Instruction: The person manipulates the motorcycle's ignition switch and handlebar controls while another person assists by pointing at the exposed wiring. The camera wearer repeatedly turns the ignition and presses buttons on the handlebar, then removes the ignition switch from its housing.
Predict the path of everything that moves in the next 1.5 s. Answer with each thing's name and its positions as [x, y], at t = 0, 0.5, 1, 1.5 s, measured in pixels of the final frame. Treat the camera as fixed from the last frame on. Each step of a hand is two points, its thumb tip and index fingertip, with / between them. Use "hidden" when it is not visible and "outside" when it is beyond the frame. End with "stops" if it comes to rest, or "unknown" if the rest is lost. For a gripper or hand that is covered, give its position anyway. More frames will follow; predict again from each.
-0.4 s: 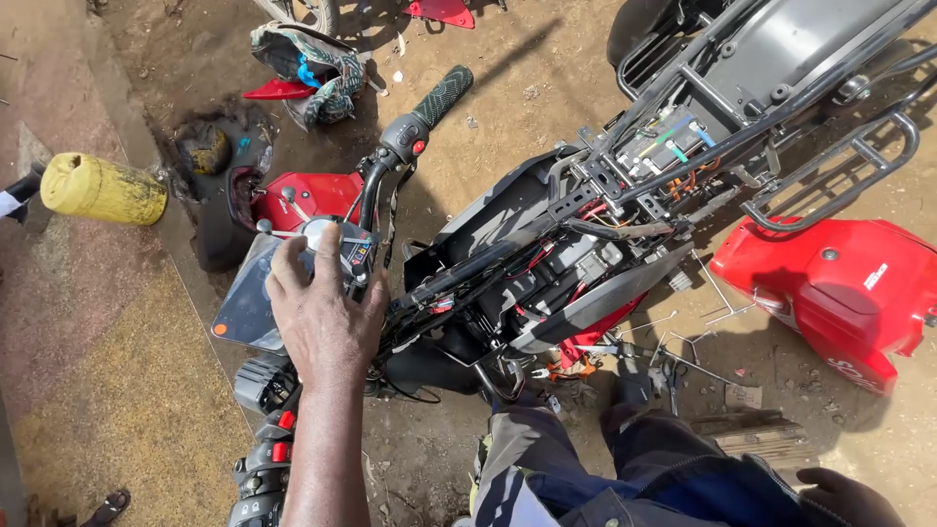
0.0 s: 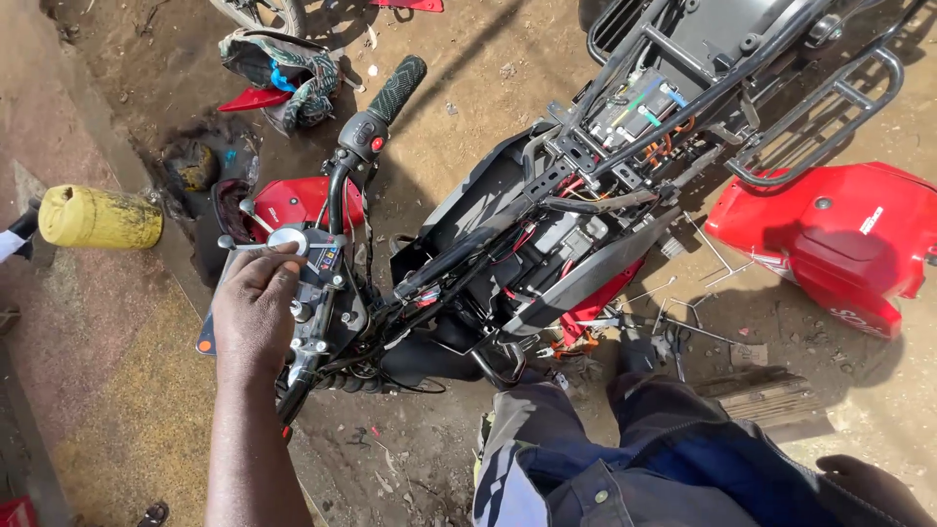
left hand: [291, 268]/[307, 262] [335, 293]/[317, 270] [334, 290]/[313, 269] [334, 282]/[315, 269]
right hand: [814, 485]/[816, 463] [801, 483]/[798, 467] [818, 499]/[813, 484] [814, 521]/[812, 519]

